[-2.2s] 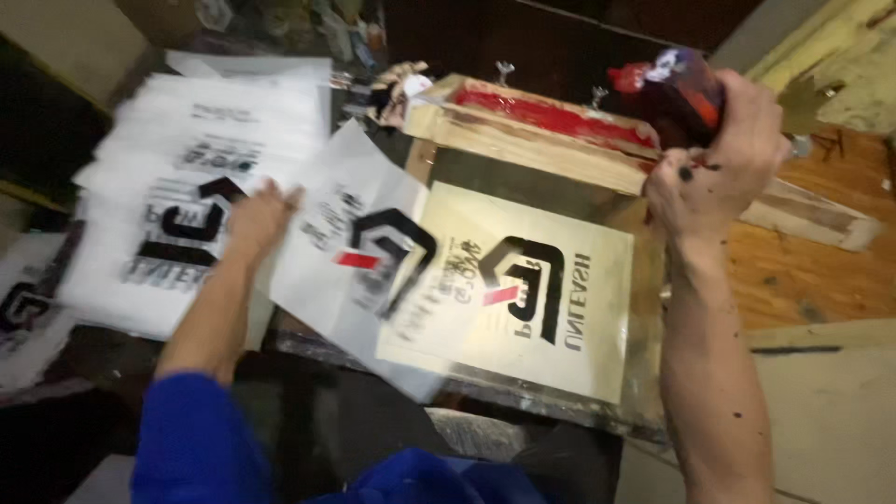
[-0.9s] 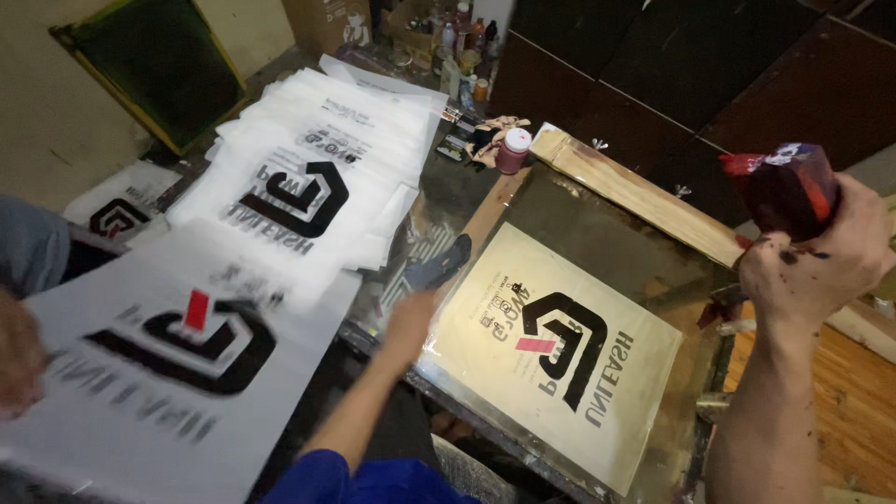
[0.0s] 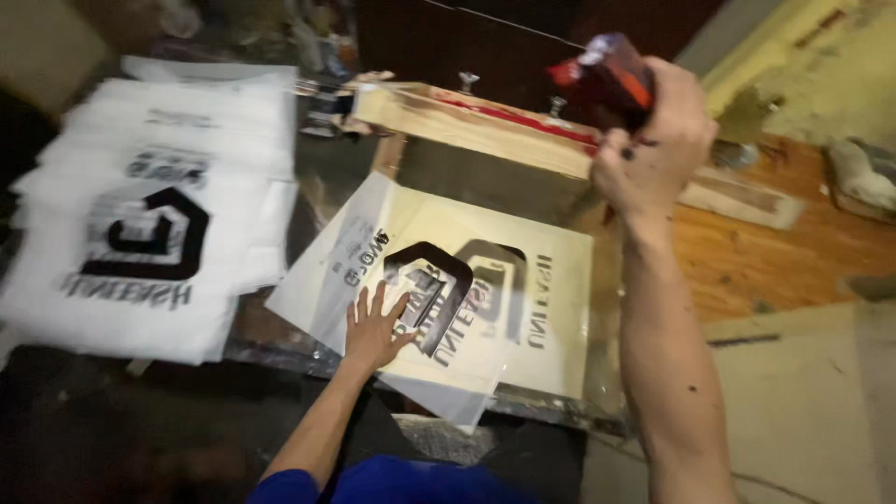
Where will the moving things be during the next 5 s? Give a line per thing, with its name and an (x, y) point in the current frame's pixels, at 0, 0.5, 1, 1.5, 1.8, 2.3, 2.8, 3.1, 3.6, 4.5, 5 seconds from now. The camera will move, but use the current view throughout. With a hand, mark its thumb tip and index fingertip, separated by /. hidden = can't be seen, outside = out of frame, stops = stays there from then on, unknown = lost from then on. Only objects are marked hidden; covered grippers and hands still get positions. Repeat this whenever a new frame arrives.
ink-stained squeegee: (605, 84) (604, 74) (604, 72) (500, 282) (482, 230) (466, 300) (470, 273) (514, 321) (611, 124) (628, 85) (637, 57)
wooden printing screen with red ink: (518, 137) (513, 125) (514, 125) (494, 215) (478, 233) (478, 224) (477, 229) (490, 226) (509, 143) (522, 138) (524, 112)
translucent printed plastic bag: (403, 297) (468, 283) (475, 284) hidden hidden hidden hidden hidden (443, 278) outside outside
left hand: (418, 339)/(409, 297) (486, 331)/(472, 298) (491, 333)/(475, 300) (401, 330)/(373, 312) (398, 342)/(360, 340) (399, 345)/(358, 341) (399, 343)/(357, 342) (411, 316)/(373, 294) (393, 291)/(391, 274) (444, 371)/(439, 341) (407, 360)/(390, 330)
right hand: (616, 155)/(640, 75) (618, 151)/(641, 70) (617, 150)/(637, 73) (512, 312)/(510, 279) (493, 259)/(490, 226) (468, 317)/(469, 283) (485, 298)/(478, 254) (525, 348)/(530, 318) (612, 148)/(630, 123) (640, 152)/(658, 90) (646, 123)/(669, 53)

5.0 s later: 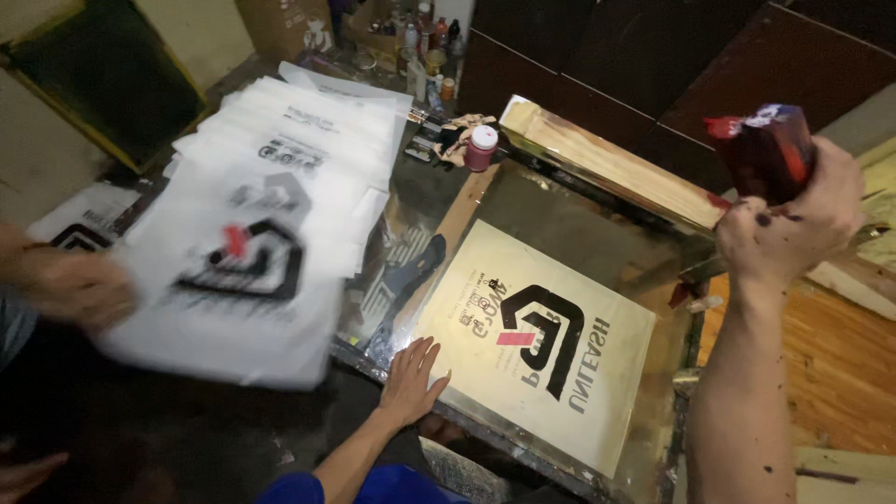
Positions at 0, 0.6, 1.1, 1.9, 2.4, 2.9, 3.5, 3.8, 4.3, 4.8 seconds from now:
ink-stained squeegee: (763, 154) (770, 144) (773, 156) (764, 150) (757, 152) (577, 307) (538, 322) (520, 344) (539, 352) (707, 220)
wooden printing screen with red ink: (637, 179) (650, 175) (667, 190) (660, 186) (648, 189) (558, 277) (555, 275) (558, 271) (566, 276) (623, 210)
translucent printed plastic bag: (267, 207) (267, 207) (433, 308) (533, 331) (535, 330) hidden hidden hidden hidden (542, 331)
left hand: (452, 382)/(443, 349) (292, 301)/(272, 304) (440, 343)/(435, 318) (523, 389)/(509, 344) (525, 386)/(513, 339) (449, 349)/(422, 345) (439, 356)/(412, 354) (448, 359)/(413, 350) (453, 349)/(417, 348) (467, 298)/(457, 279)
right hand: (759, 214)/(798, 157) (761, 213)/(808, 154) (751, 225)/(814, 154) (750, 215)/(802, 150) (744, 224)/(793, 159) (576, 329)/(589, 304) (541, 347)/(552, 321) (528, 367)/(527, 340) (543, 381)/(547, 347) (706, 277)/(733, 218)

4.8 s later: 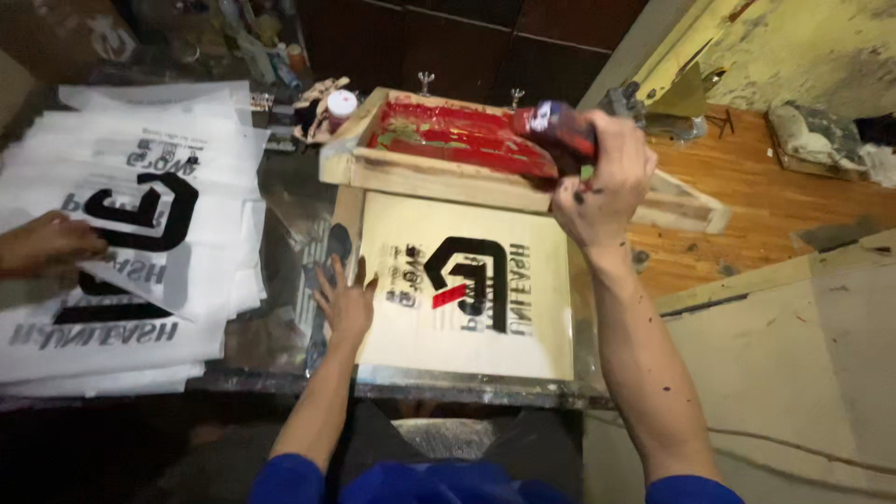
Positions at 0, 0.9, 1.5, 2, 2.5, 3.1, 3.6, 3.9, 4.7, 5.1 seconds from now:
ink-stained squeegee: (560, 136) (576, 52) (571, 35) (583, 40) (577, 44) (586, 51) (588, 50) (575, 48) (567, 61) (571, 60)
wooden printing screen with red ink: (483, 151) (509, 116) (505, 105) (508, 108) (510, 111) (509, 103) (514, 100) (512, 115) (497, 128) (503, 131)
translucent printed plastic bag: (462, 287) (211, 293) hidden hidden hidden hidden hidden hidden hidden hidden
translucent printed plastic bag: (140, 210) (140, 210) (140, 210) (365, 318) (455, 289) (459, 287) stops
left hand: (380, 284)/(364, 267) (486, 373)/(477, 345) (204, 307)/(168, 302) (405, 347)/(394, 311) (484, 319)/(467, 285) (444, 336)/(418, 307) (438, 350)/(412, 319) (441, 356)/(416, 323) (440, 360)/(416, 326) (445, 363)/(419, 327)
right hand: (577, 190)/(580, 127) (600, 110)/(605, 41) (596, 99)/(601, 28) (594, 105)/(609, 29) (588, 97)/(604, 28) (592, 83)/(612, 65) (594, 84)/(615, 71) (587, 105)/(609, 41) (582, 130)/(596, 60) (582, 123)/(598, 59)

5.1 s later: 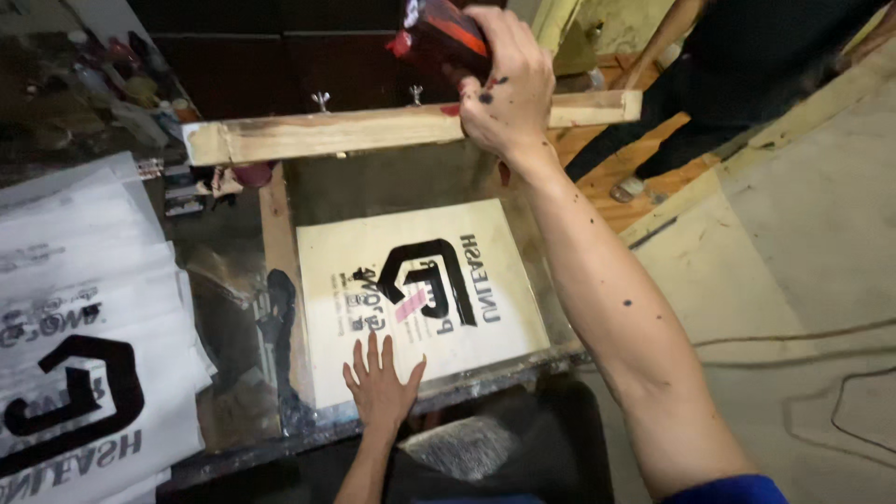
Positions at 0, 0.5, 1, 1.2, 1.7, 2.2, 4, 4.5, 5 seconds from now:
ink-stained squeegee: (441, 39) (445, 62) (441, 62) (443, 63) (419, 272) (405, 289) (474, 42) hidden hidden
wooden printing screen with red ink: (399, 126) (403, 144) (405, 142) (412, 144) (400, 233) (395, 239) (418, 119) hidden hidden
translucent printed plastic bag: (417, 290) (418, 293) (417, 296) (413, 308) hidden hidden (307, 317) (81, 358) (81, 358)
left hand: (425, 370)/(388, 343) (426, 370)/(389, 343) (420, 367)/(389, 344) (377, 362)/(357, 345) (349, 379)/(316, 397) (363, 392)/(329, 406) (225, 314)/(225, 312) (293, 363)/(266, 350) (274, 423)/(258, 404)
right hand: (472, 98)/(465, 31) (476, 118)/(471, 53) (477, 120)/(469, 53) (478, 118)/(468, 48) (447, 287)/(430, 262) (424, 308)/(409, 295) (505, 94)/(478, 61) unknown

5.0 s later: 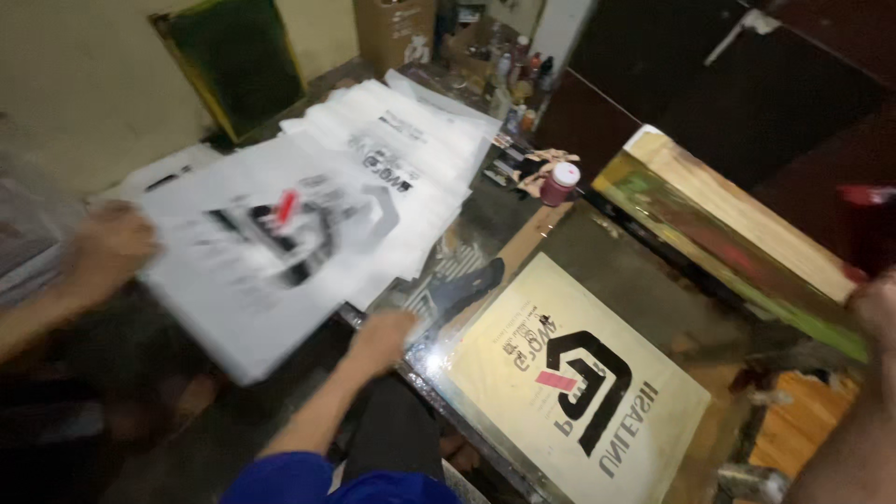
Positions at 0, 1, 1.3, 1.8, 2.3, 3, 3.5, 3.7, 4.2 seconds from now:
translucent printed plastic bag: hidden (507, 359) (545, 367) (563, 378) (564, 379) (573, 384) stops
left hand: (414, 344)/(420, 323) (530, 395)/(540, 373) (592, 421)/(589, 379) (607, 440)/(607, 398) (610, 442)/(608, 399) (600, 426)/(592, 386) (572, 428)/(559, 371) (559, 415)/(542, 362) (541, 415)/(526, 357)

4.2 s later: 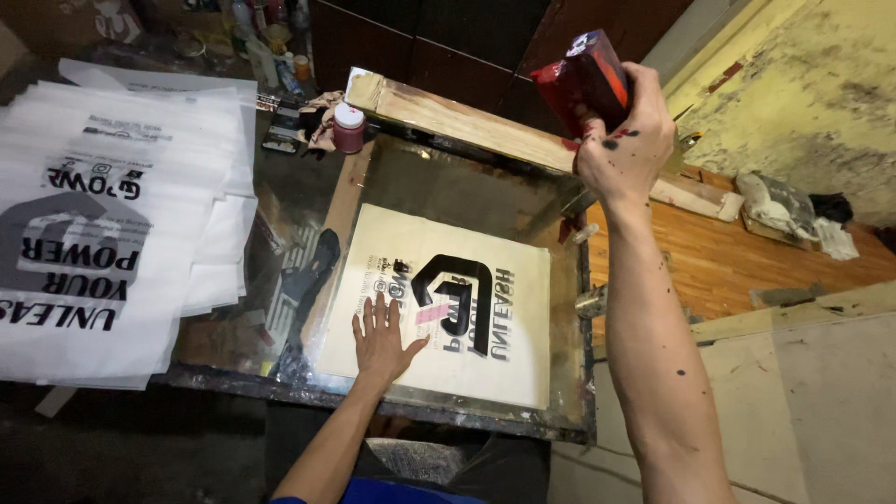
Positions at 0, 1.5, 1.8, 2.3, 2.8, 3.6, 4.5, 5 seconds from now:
ink-stained squeegee: (584, 87) (451, 304) (436, 308) (453, 327) (581, 122) (608, 41) hidden hidden
wooden printing screen with red ink: (511, 140) (449, 242) (445, 237) (460, 242) (508, 146) (521, 104) hidden hidden
translucent printed plastic bag: (441, 305) hidden hidden hidden (449, 301) (179, 223) stops
left hand: (431, 343)/(395, 302) (363, 361)/(327, 361) (367, 359)/(327, 361) (364, 348)/(325, 357) (379, 279)/(365, 257) (409, 346)/(415, 309) (311, 321)/(304, 307) (171, 323)/(145, 329)
right hand: (596, 130)/(618, 82) (462, 327)/(458, 299) (459, 319)/(450, 295) (464, 350)/(461, 320) (586, 187)/(609, 116) (614, 87)/(636, 53) unknown

